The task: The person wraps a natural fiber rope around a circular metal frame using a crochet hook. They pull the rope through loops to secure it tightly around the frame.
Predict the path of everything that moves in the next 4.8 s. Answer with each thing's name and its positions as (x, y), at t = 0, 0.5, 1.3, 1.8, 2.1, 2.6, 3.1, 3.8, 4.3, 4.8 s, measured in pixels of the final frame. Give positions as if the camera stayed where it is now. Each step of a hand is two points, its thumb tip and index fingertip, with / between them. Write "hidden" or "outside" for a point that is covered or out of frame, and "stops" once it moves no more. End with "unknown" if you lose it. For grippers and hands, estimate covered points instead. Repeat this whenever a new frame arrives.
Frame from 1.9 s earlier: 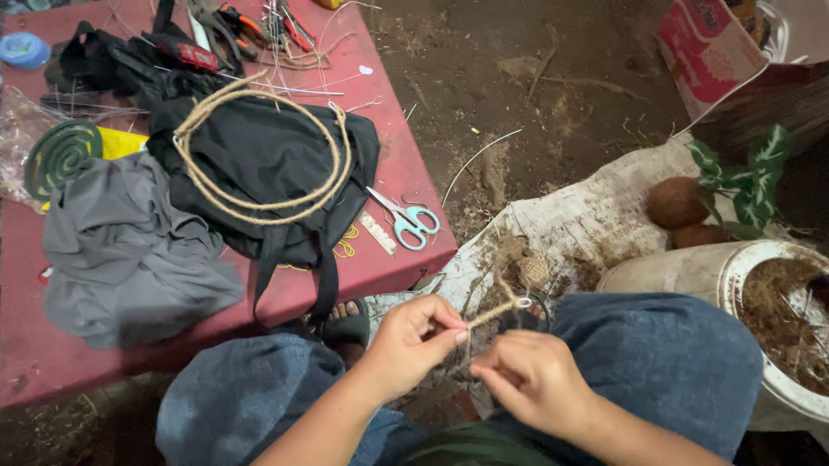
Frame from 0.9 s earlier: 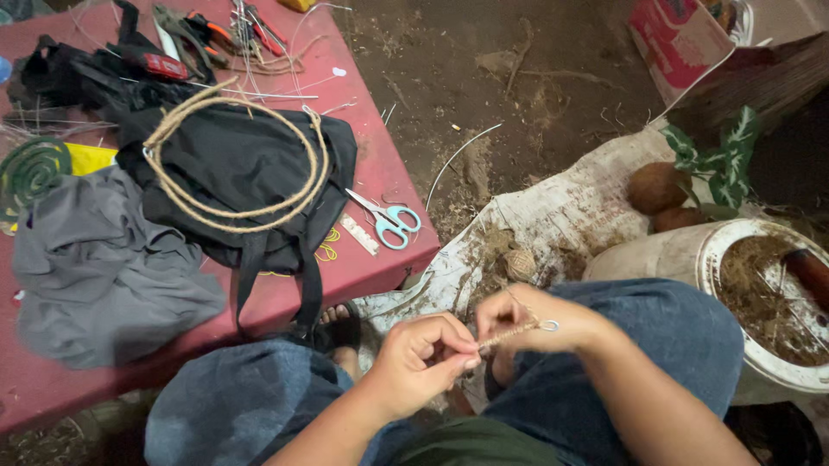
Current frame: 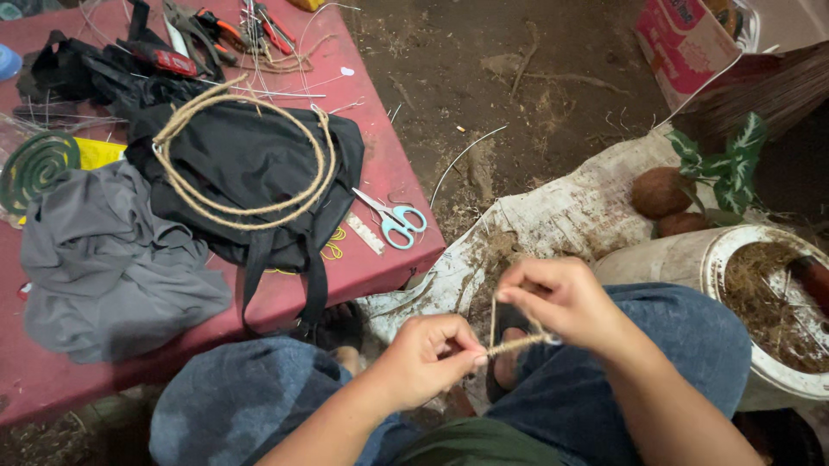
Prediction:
twine-wrapped metal wire with eye loop: (514, 344) (498, 327) (469, 297) (486, 324) (490, 322) (499, 315) (497, 306) (498, 294) (495, 293) (511, 322)
jute twine strand: (494, 321) (482, 325) (462, 331) (492, 297) (495, 295) (501, 288) (484, 323) (486, 308) (477, 310) (481, 315)
left hand: (480, 358)/(477, 360) (481, 346)/(471, 337) (446, 317)/(433, 320) (468, 335)/(454, 334) (471, 335)/(468, 335) (487, 327)/(481, 326) (476, 319)/(469, 319) (467, 319)/(475, 306) (462, 319)/(472, 302) (473, 341)/(490, 330)
right hand: (502, 296)/(503, 297) (479, 368)/(477, 358) (494, 362)/(481, 337) (505, 308)/(518, 320) (509, 304)/(522, 323) (513, 297)/(524, 317) (494, 324)/(478, 323) (499, 309)/(493, 304) (490, 318)/(487, 318) (486, 301)/(481, 307)

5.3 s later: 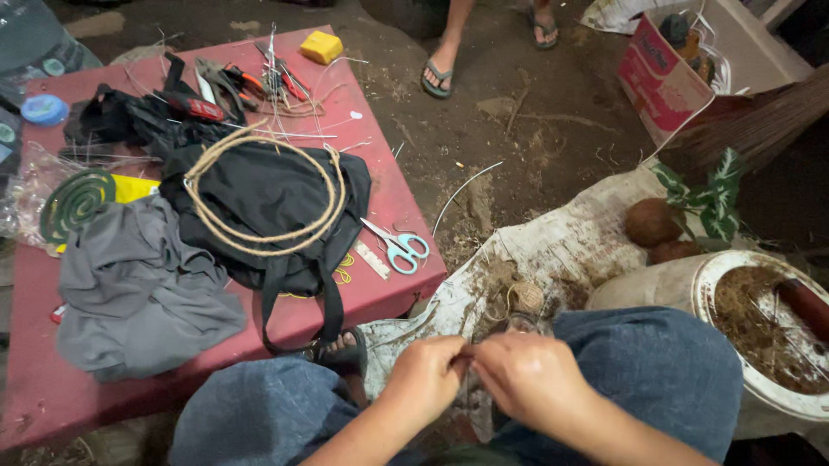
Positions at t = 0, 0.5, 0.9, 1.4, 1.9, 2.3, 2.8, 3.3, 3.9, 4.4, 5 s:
twine-wrapped metal wire with eye loop: (492, 333) (498, 340) (488, 335) (503, 360) (481, 330) (464, 334) (479, 392) (442, 324) (483, 359) (484, 313) (484, 331)
jute twine strand: (478, 335) (480, 332) (479, 342) (477, 355) (462, 362) (439, 368) (461, 382) (420, 361) (485, 341) (468, 348) (462, 361)
left hand: (470, 360)/(472, 352) (464, 361)/(474, 354) (462, 351)/(468, 341) (469, 377)/(479, 371) (450, 352)/(458, 339) (436, 357)/(444, 347) (442, 411)/(448, 405) (415, 349)/(422, 339) (468, 370)/(470, 364) (453, 340)/(457, 330) (473, 382)/(469, 377)
right hand: (478, 369)/(485, 361) (487, 336)/(489, 341) (495, 363)/(509, 360) (475, 363)/(476, 368) (472, 371)/(466, 386) (443, 384)/(449, 400) (469, 372)/(473, 369) (426, 381)/(419, 385) (493, 331)/(495, 334) (480, 363)/(483, 372) (490, 374)/(499, 369)

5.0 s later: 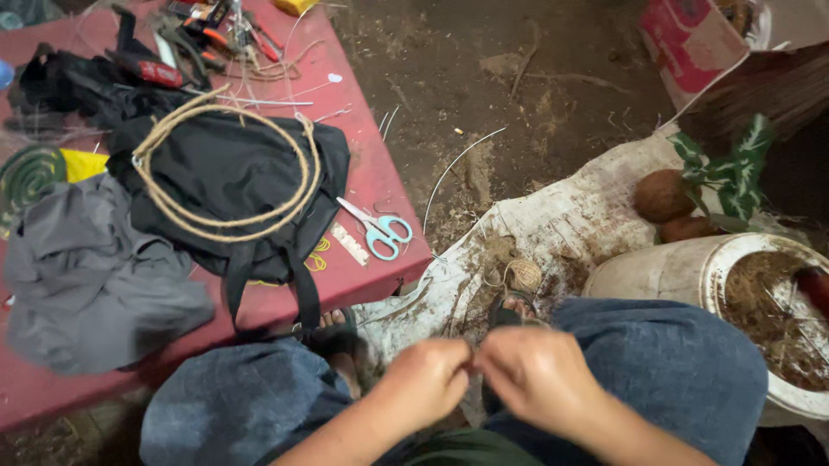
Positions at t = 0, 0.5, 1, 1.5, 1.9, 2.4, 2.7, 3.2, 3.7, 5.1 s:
twine-wrapped metal wire with eye loop: (479, 322) (479, 338) (470, 330) (462, 323) (478, 345) (454, 317) (461, 308) (470, 285) (469, 280) (491, 267)
jute twine strand: (458, 349) (452, 360) (448, 355) (444, 349) (452, 337) (437, 353) (436, 350) (448, 311) (451, 307) (474, 286)
left hand: (467, 371)/(464, 366) (444, 359)/(439, 361) (454, 357)/(446, 353) (432, 350)/(422, 349) (445, 367)/(435, 370) (428, 341)/(422, 342) (438, 327)/(429, 332) (445, 308)/(444, 300) (448, 305)/(443, 306) (463, 290)/(459, 295)
right hand: (485, 366)/(494, 361) (462, 349)/(462, 352) (467, 370)/(475, 363) (452, 351)/(455, 358) (460, 320)/(460, 322) (444, 371)/(452, 367) (442, 374)/(452, 380) (449, 337)/(458, 343) (447, 323)/(448, 331) (482, 283)/(500, 296)

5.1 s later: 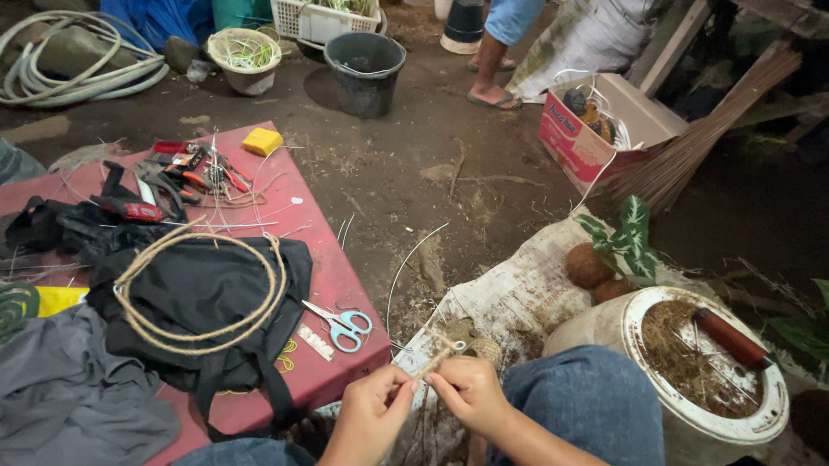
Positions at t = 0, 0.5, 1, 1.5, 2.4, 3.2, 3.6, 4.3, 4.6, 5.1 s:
twine-wrapped metal wire with eye loop: (437, 360) (455, 394) (444, 391) (434, 388) (430, 380) (423, 386) (433, 401) (411, 398) (402, 397) (411, 388)
jute twine strand: (424, 381) (432, 415) (424, 415) (415, 415) (414, 406) (415, 405) (415, 418) outside (391, 441) (398, 434)
left hand: (412, 387)/(409, 392) (428, 417)/(421, 418) (445, 441)/(438, 436) (407, 416)/(406, 417) (410, 408)/(412, 404) (407, 411)/(400, 412) (405, 433)/(398, 430) (398, 437)/(391, 433) (384, 425)/(378, 427) (386, 421)/(389, 412)
right hand: (430, 377)/(449, 387) (431, 408)/(437, 417) (452, 433)/(458, 427) (422, 436)/(423, 432) (419, 409)/(425, 422) (426, 406)/(427, 409) (423, 418)/(427, 421) outside (402, 459)/(407, 455) (409, 439)/(409, 433)

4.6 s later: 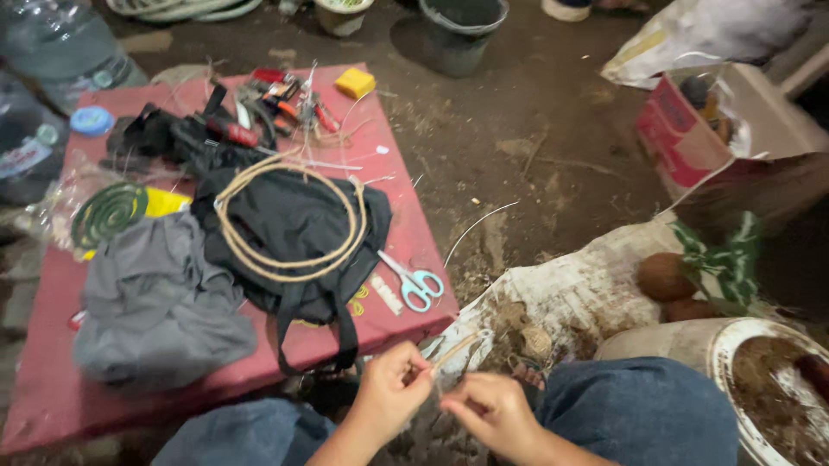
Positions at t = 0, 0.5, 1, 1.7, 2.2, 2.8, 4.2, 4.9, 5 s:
twine-wrapped metal wire with eye loop: (453, 352) (472, 345) (487, 351) (484, 352) (488, 359) (487, 367) (492, 363) (489, 382) (494, 384)
jute twine strand: (439, 388) (448, 384) (458, 377) (451, 401) (469, 380) (468, 386) (471, 388) (465, 367) (469, 369)
left hand: (432, 373)/(426, 374) (443, 369)/(447, 361) (450, 373)/(453, 369) (451, 374)/(447, 369) (449, 377)/(449, 366) (452, 388)/(451, 388) (460, 387)/(455, 390) (460, 400)/(452, 400) (460, 402)/(451, 399)
right hand: (447, 407)/(452, 405) (459, 391)/(459, 386) (467, 390)/(465, 399) (462, 390)/(460, 395) (480, 385)/(490, 401) (478, 393)/(494, 408) (475, 390)/(484, 412) (471, 344)/(473, 353) (481, 348)/(485, 354)

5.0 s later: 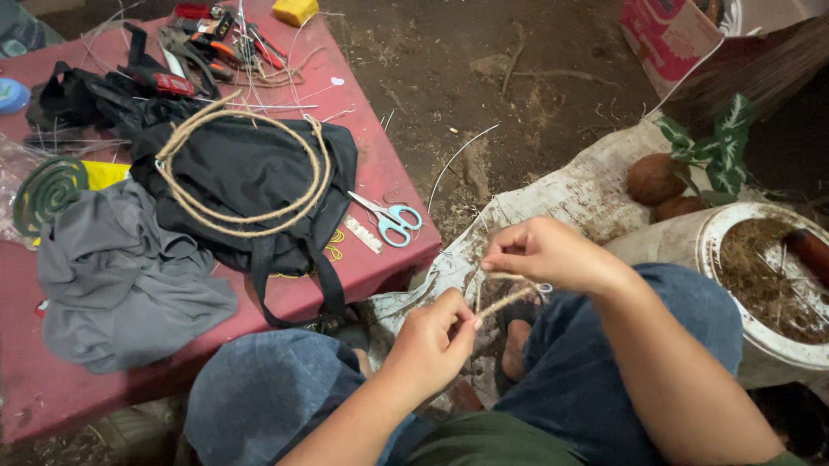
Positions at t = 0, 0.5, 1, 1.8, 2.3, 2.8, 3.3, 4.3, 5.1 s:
twine-wrapped metal wire with eye loop: (506, 300) (492, 289) (472, 275) (485, 288) (501, 285) (501, 275) (509, 250) (522, 288) (503, 279)
jute twine strand: (479, 291) (457, 330) (455, 318) (461, 302) (474, 297) (477, 324) (485, 308) (485, 302) (471, 295)
left hand: (474, 323)/(465, 322) (465, 311)/(461, 312) (446, 304)/(442, 301) (459, 318)/(453, 319) (469, 319)/(459, 317) (476, 305)/(472, 308) (484, 280)/(478, 283) (478, 311)/(475, 308) (466, 290)/(460, 296)
right hand: (488, 268)/(493, 274) (464, 359)/(474, 354) (471, 352)/(483, 346) (471, 300)/(466, 296) (486, 294)/(486, 296) (481, 309)/(473, 301) (495, 297)/(495, 310) (495, 301)/(494, 296) (477, 295)/(482, 294)

